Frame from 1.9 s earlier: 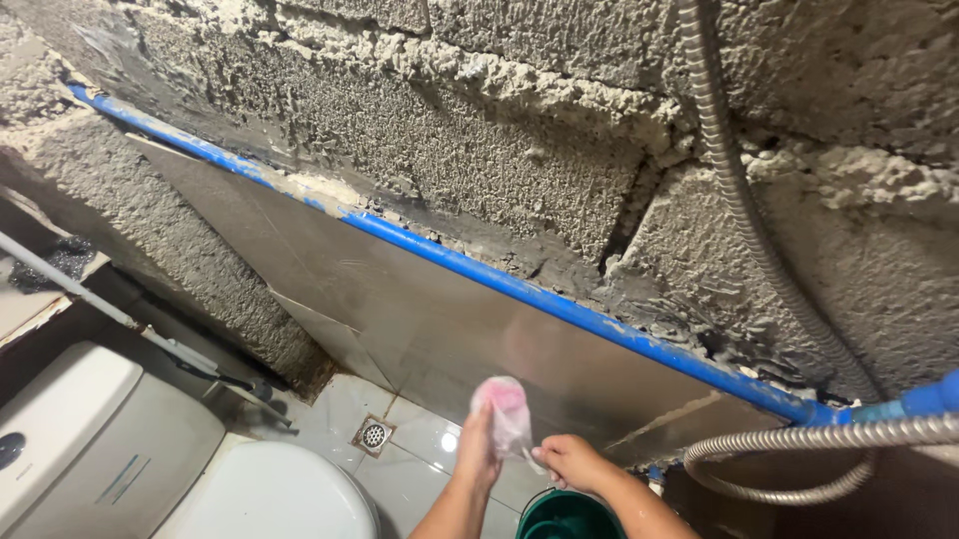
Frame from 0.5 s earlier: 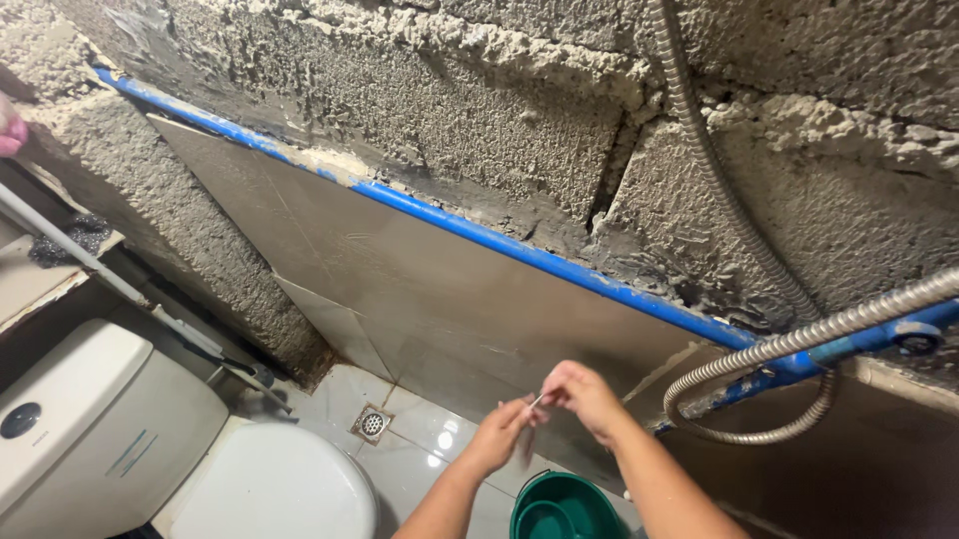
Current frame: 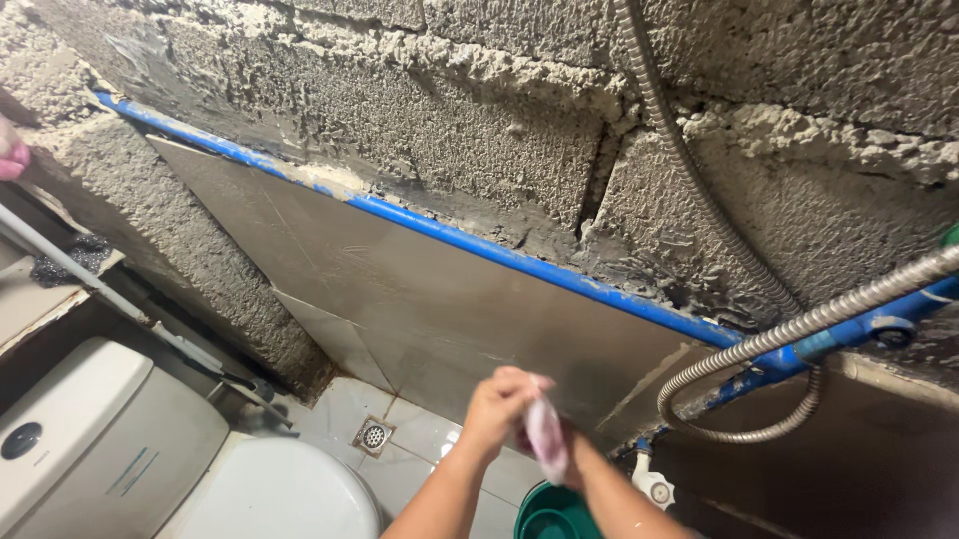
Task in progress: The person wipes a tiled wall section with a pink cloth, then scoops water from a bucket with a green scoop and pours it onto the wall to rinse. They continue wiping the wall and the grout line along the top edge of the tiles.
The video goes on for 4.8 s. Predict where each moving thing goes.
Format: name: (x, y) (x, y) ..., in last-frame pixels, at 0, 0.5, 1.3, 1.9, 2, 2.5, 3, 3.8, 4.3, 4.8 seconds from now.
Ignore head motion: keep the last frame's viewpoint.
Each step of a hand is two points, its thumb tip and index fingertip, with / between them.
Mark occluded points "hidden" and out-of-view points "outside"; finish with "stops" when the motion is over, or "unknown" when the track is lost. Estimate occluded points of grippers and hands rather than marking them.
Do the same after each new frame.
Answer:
pink and white mesh cloth: (545, 437) (500, 401) (520, 452) (525, 438) (521, 439) (516, 451) (519, 464) (515, 435) (450, 397) (443, 368)
left hand: (529, 393)/(539, 386) (501, 386)/(499, 381) (516, 417)/(514, 409) (514, 407)/(513, 401) (513, 407)/(512, 401) (516, 414)/(517, 409) (520, 421)/(519, 418) (492, 407)/(457, 369) (448, 397)/(443, 395) (449, 363)/(445, 356)
right hand: (536, 413)/(527, 418) (518, 405)/(514, 417) (518, 408)/(514, 399) (524, 417)/(525, 414) (525, 417)/(523, 412) (525, 416)/(529, 413) (551, 383)/(549, 391) (521, 433)/(519, 426) (523, 428)/(519, 417) (595, 446)/(593, 440)

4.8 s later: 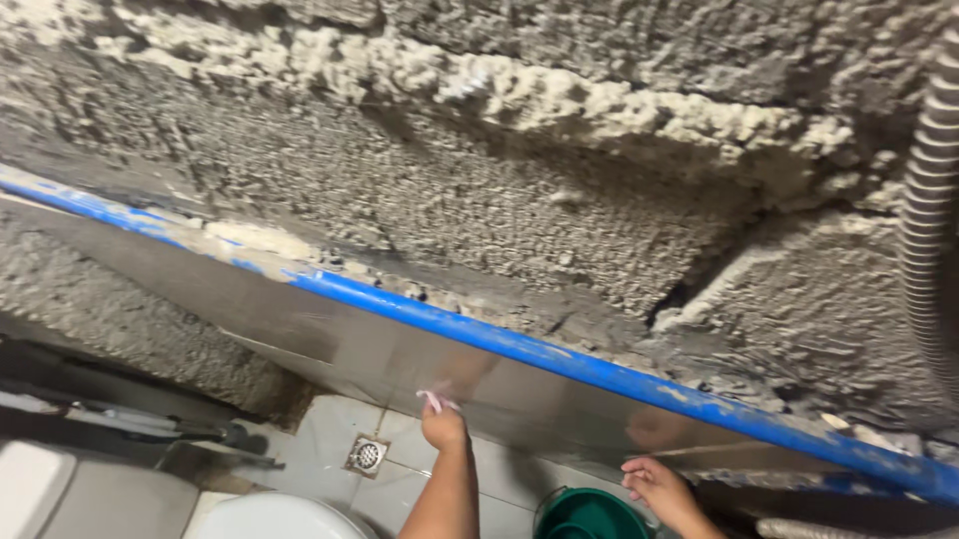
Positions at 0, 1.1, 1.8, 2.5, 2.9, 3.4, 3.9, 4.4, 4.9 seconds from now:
pink and white mesh cloth: (436, 401) (450, 395) (475, 402) (601, 438) (638, 429) (638, 424) (678, 418) (667, 425) (673, 399)
left hand: (442, 394)/(436, 386) (458, 386)/(456, 377) (482, 393)/(480, 385) (585, 412)/(594, 422) (649, 441)/(649, 415) (643, 425)/(628, 418) (686, 417)/(684, 419) (688, 422)/(682, 421) (691, 403)/(684, 403)
right hand: (619, 471)/(614, 462) (653, 512)/(648, 494) (653, 514)/(649, 501) (675, 513)/(669, 508) (664, 508)/(669, 507) (677, 518)/(678, 514) stops

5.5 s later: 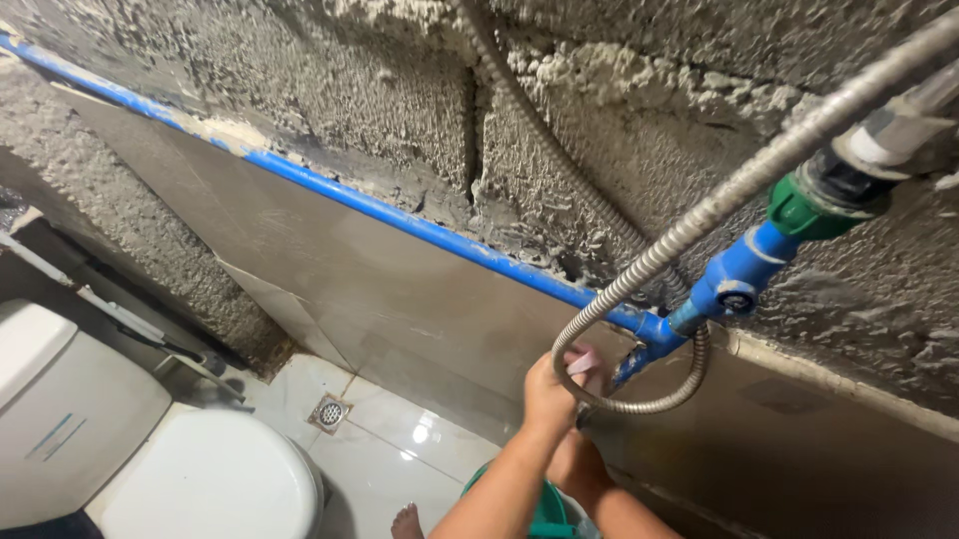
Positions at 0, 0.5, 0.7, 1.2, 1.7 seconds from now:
pink and white mesh cloth: (584, 365) (560, 369) (583, 368) (473, 360) (479, 372)
left hand: (584, 365)/(581, 363) (572, 370)/(570, 374) (584, 376)/(584, 373) (473, 353)/(455, 350) (478, 361)/(477, 362)
right hand: (536, 448)/(542, 447) (544, 455)/(548, 452) (545, 454)/(547, 450) (534, 459)/(539, 448) (520, 431)/(524, 425)

